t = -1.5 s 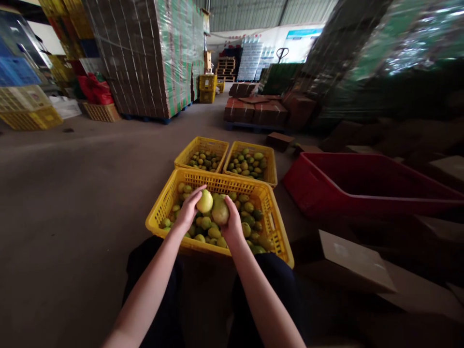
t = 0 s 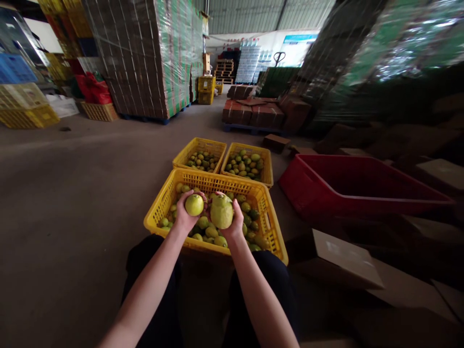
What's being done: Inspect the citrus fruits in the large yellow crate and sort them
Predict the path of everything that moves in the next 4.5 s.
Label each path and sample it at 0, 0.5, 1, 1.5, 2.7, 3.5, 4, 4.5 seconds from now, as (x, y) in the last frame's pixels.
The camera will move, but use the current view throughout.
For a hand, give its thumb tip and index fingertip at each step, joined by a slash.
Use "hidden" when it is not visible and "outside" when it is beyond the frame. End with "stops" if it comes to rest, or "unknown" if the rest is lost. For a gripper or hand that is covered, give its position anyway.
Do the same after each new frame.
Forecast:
small round yellow citrus fruit: (194, 205) (194, 205) (198, 197) (202, 199) (175, 324) hidden hidden hidden
large pale green citrus fruit: (221, 212) (222, 213) (228, 204) (230, 206) (271, 241) (254, 189) (246, 164) hidden
left hand: (194, 190)/(198, 194) (191, 193)/(197, 192) (191, 192)/(198, 186) (199, 189)/(205, 188) (187, 241)/(199, 253) (182, 240)/(181, 236) (171, 234)/(172, 228) (174, 238)/(172, 232)
right hand: (230, 198)/(219, 194) (231, 197)/(217, 195) (234, 194)/(226, 192) (242, 193)/(230, 189) (278, 224)/(267, 221) unknown

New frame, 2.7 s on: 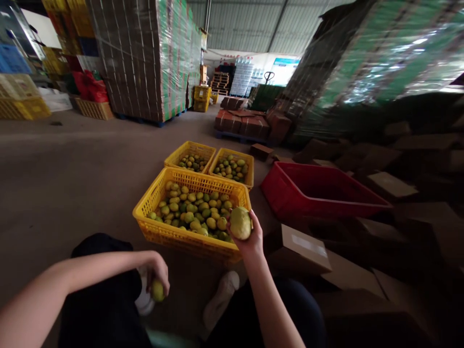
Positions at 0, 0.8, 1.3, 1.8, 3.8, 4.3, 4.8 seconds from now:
large pale green citrus fruit: (241, 223) (232, 183) (227, 163) hidden hidden hidden hidden
left hand: (173, 225)/(182, 235) (168, 227)/(168, 224) (159, 222)/(160, 218) (162, 225)/(160, 222) (170, 174)/(164, 175) stops

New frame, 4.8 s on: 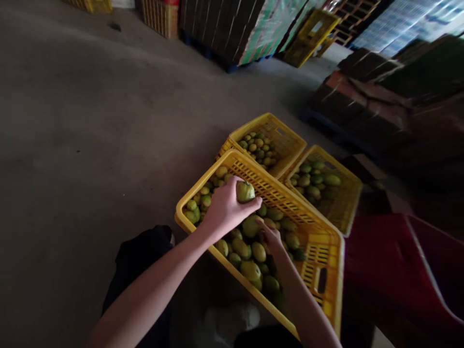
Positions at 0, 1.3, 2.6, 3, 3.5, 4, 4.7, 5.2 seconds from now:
yellow-green oval citrus fruit: (244, 192) (304, 255) (314, 274) (311, 274) (299, 261) (270, 225) (263, 220) (262, 223)
large ridged green citrus fruit: (252, 226) (386, 292) (396, 321) (390, 321) (364, 296) (360, 287) (357, 277) (343, 269)
left hand: (262, 200)/(248, 188) (307, 222)/(318, 245) (312, 244)/(328, 264) (310, 244)/(322, 263) (294, 231)/(311, 248) (259, 206)/(273, 212) (256, 208)/(276, 209) (256, 211)/(273, 213)
right hand: (259, 216)/(263, 222) (449, 306)/(405, 274) (439, 311)/(385, 285) (398, 307)/(376, 287) (389, 280)/(354, 263) unknown

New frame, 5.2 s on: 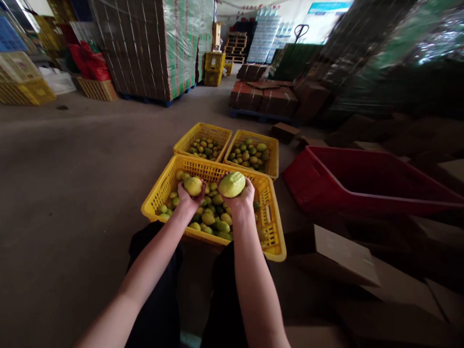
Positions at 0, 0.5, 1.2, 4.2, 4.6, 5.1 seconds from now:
yellow-green oval citrus fruit: (193, 186) (193, 186) (190, 187) (196, 192) (197, 189) (201, 192)
large ridged green citrus fruit: (232, 185) (235, 187) (234, 190) (222, 188) (223, 189) (213, 181)
left hand: (185, 180)/(196, 177) (185, 181)/(196, 177) (181, 181)/(193, 177) (194, 180)/(197, 181) (192, 179)/(196, 179) (196, 176)/(202, 174)
right hand: (241, 176)/(236, 170) (245, 174)/(242, 174) (241, 179)/(239, 179) (229, 181)/(225, 179) (230, 178)/(226, 179) (211, 171)/(210, 167)

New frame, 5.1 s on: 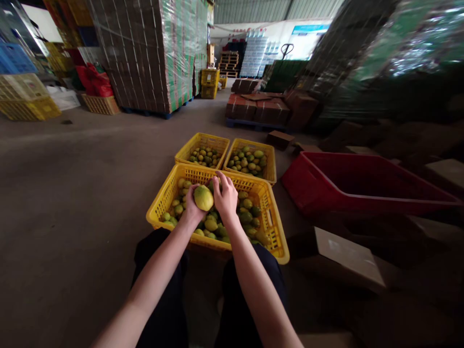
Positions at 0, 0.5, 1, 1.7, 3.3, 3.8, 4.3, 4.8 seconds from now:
yellow-green oval citrus fruit: (204, 198) (197, 196) (226, 184) (219, 198) hidden hidden hidden (215, 201)
large ridged green citrus fruit: (215, 187) (204, 188) (192, 189) (200, 199) (212, 201) (213, 202) (209, 202) hidden
left hand: (199, 183)/(205, 181) (190, 184)/(195, 182) (181, 174)/(192, 174) (193, 186)/(205, 192) (211, 199)/(219, 194) (213, 194)/(219, 194) (210, 188)/(215, 196) unknown
right hand: (213, 178)/(211, 174) (187, 205)/(194, 192) (212, 187)/(227, 174) (231, 180)/(213, 192) (220, 183)/(214, 190) (215, 188)/(213, 194) (215, 195)/(214, 198) (220, 189)/(216, 191)

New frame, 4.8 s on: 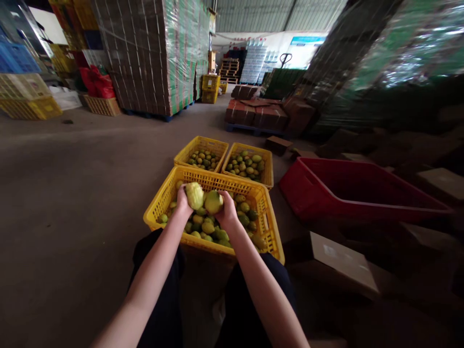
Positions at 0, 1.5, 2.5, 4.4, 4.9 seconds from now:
yellow-green oval citrus fruit: (213, 202) (226, 191) (202, 233) hidden hidden
large ridged green citrus fruit: hidden (198, 193) (167, 186) hidden hidden
right hand: (218, 191)/(214, 192) (235, 178)/(225, 180) (198, 217)/(198, 225) (220, 278)/(215, 259) (240, 228)/(245, 221)

